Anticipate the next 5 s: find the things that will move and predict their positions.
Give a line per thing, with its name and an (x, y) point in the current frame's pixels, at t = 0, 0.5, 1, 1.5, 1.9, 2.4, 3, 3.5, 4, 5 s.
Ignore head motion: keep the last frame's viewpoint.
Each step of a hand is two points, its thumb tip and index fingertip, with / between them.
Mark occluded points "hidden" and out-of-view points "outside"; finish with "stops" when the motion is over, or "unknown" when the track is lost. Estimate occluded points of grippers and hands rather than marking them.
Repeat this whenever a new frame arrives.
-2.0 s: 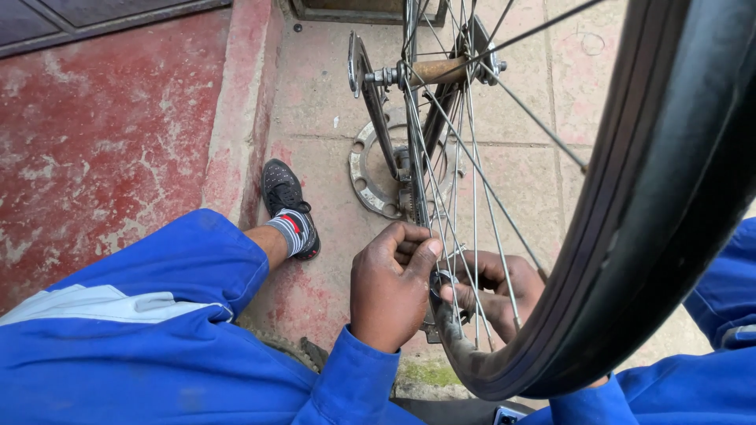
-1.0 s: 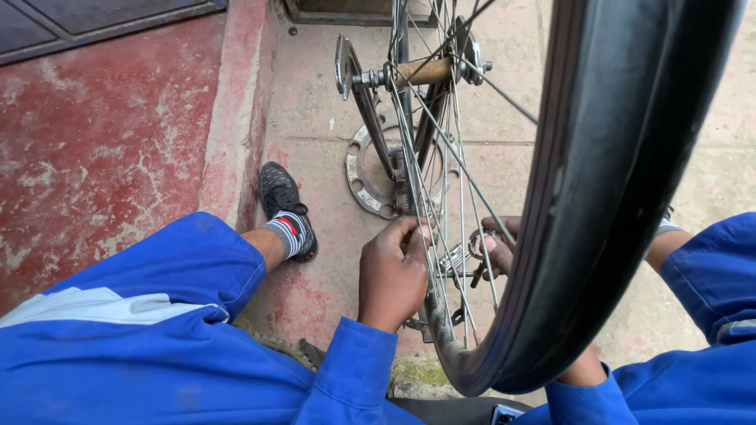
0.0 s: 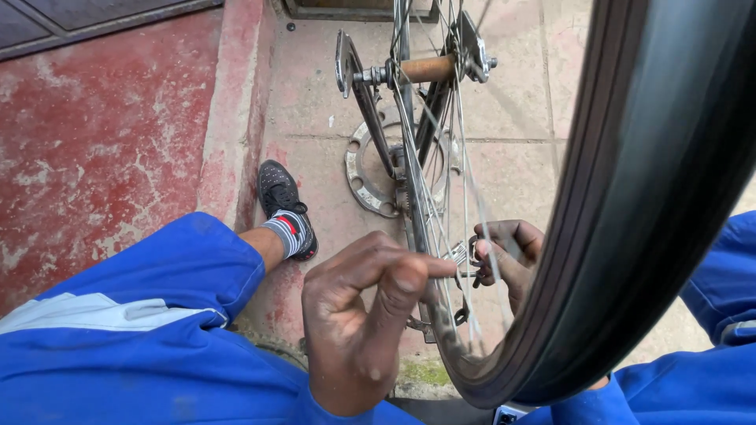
small round metal spoke wrench: (476, 250) (474, 253) (480, 261) (483, 272) (484, 276) (485, 279) hidden hidden hidden hidden
left hand: (423, 264)/(451, 272) (389, 231)/(414, 247) (403, 234)/(408, 228) (411, 256)/(430, 251) (372, 313)/(402, 311) (394, 279)/(416, 283) (400, 264)/(418, 272) (396, 251)/(402, 241) (397, 254)/(402, 245) (389, 271)/(386, 278)
right hand: (478, 247)/(482, 233) (478, 247)/(476, 235) (482, 248)/(475, 239) (484, 249)/(475, 247) (482, 251)/(474, 249) (479, 252)/(472, 249) (478, 264)/(482, 256) (485, 291)/(494, 284) (472, 300)/(484, 298) (498, 278)/(498, 275)

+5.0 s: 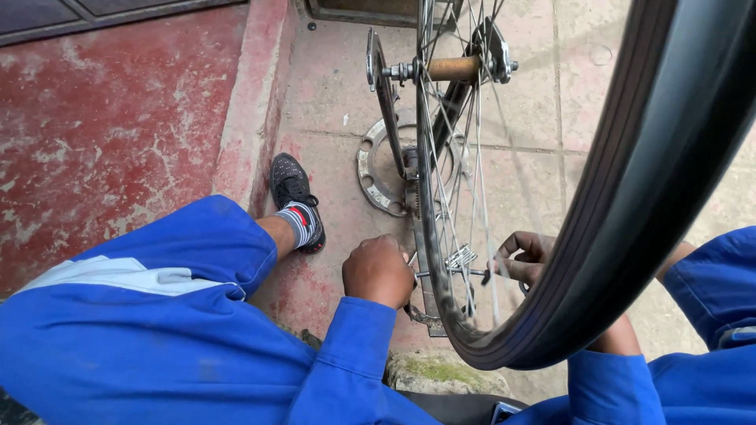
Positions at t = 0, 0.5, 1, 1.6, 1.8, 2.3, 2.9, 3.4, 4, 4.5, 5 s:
left hand: (400, 254)/(396, 262) (404, 259)/(401, 256) (403, 260)/(401, 255) (419, 270)/(413, 286) (418, 272)/(415, 276) (418, 272)/(413, 291) (414, 271)/(411, 288) (415, 271)/(412, 289) (408, 269)/(410, 289) (409, 266)/(413, 286) (409, 273)/(417, 280)
right hand: (502, 268)/(502, 266) (492, 252)/(498, 274) (492, 253)/(501, 267) (495, 237)/(497, 245) (486, 240)/(495, 247) (453, 253)/(456, 249) (443, 260)/(447, 252) (455, 266)/(448, 269) (497, 244)/(489, 240) (492, 243)/(487, 243) (487, 245)/(484, 245)

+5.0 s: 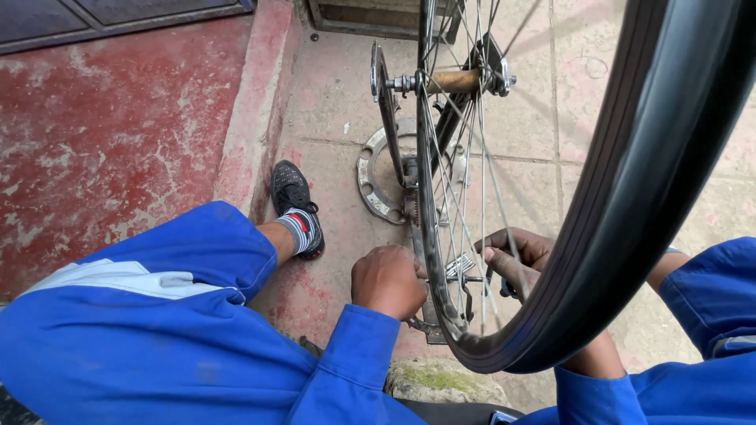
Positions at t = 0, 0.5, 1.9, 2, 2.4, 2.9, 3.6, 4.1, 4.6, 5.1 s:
left hand: (408, 278)/(416, 285) (412, 278)/(414, 290) (414, 241)/(416, 227) (422, 228)/(425, 215) (435, 230)/(443, 236) (436, 224)/(448, 240) (432, 218)/(429, 202) (436, 223)/(449, 224) (464, 239)/(469, 187) (440, 223)/(452, 228)
right hand: (484, 251)/(482, 251) (485, 247)/(482, 253) (483, 247)/(483, 254) (480, 247)/(482, 255) (478, 245)/(481, 254) (487, 246)/(479, 257) (480, 248)/(482, 261) (478, 247)/(478, 261) (477, 248)/(475, 257) (475, 249)/(477, 266)

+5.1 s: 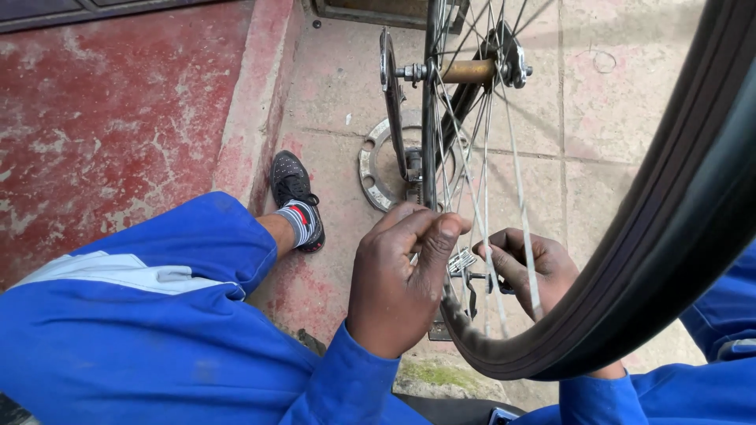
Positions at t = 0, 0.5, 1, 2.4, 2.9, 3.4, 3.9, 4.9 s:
small round metal spoke wrench: (506, 284) (505, 287) (506, 286) (467, 264) (465, 275) (461, 276) stops
left hand: (455, 225)/(465, 229) (436, 207)/(449, 212) (434, 215)/(441, 214) (455, 235)/(459, 237) (450, 242)/(454, 241) stops
right hand: (484, 251)/(485, 268) (478, 251)/(482, 262) (481, 251)/(483, 263) (472, 269)/(466, 254) (474, 277)/(463, 262) (460, 284)/(460, 268) (456, 286)/(458, 274) (453, 288)/(449, 276)

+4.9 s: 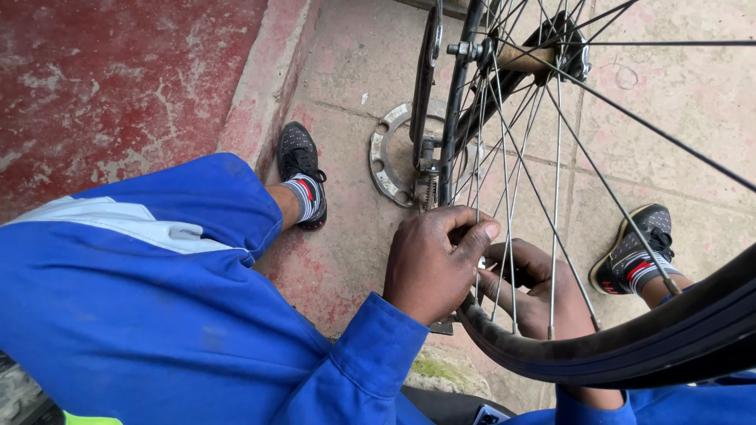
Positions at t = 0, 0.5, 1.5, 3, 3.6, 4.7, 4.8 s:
small round metal spoke wrench: (481, 266) (481, 268) (482, 273) (477, 276) (478, 280) (514, 256) (515, 258)
left hand: (488, 231)/(485, 235) (488, 231)/(483, 241) (492, 230)/(492, 232) (491, 214)/(459, 224) (491, 220)/(470, 208) (491, 218)/(471, 218) (487, 210)/(489, 224)
right hand: (477, 280)/(472, 268) (479, 282)/(470, 265) (475, 286)/(478, 277) (486, 279)/(481, 259) (486, 269)/(480, 261) (527, 244)/(525, 237) (533, 247)/(528, 239)

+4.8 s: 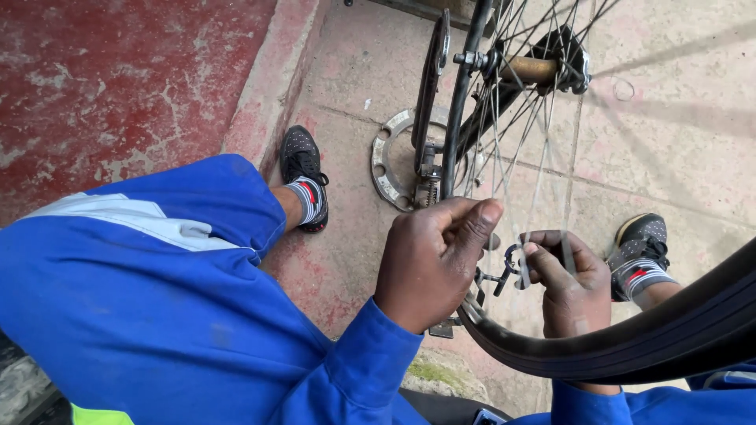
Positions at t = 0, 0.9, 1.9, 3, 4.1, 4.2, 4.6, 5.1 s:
left hand: (496, 211)/(496, 224) (493, 209)/(498, 213) (477, 206)/(461, 192) (483, 206)/(486, 211) (490, 216)/(495, 217) (491, 215)/(498, 214) (501, 222)/(507, 225) (483, 214)/(486, 214)
right hand: (535, 249)/(531, 241) (536, 250)/(524, 241) (529, 251)/(522, 244) (523, 250)/(518, 251) (522, 251)/(515, 247) stops

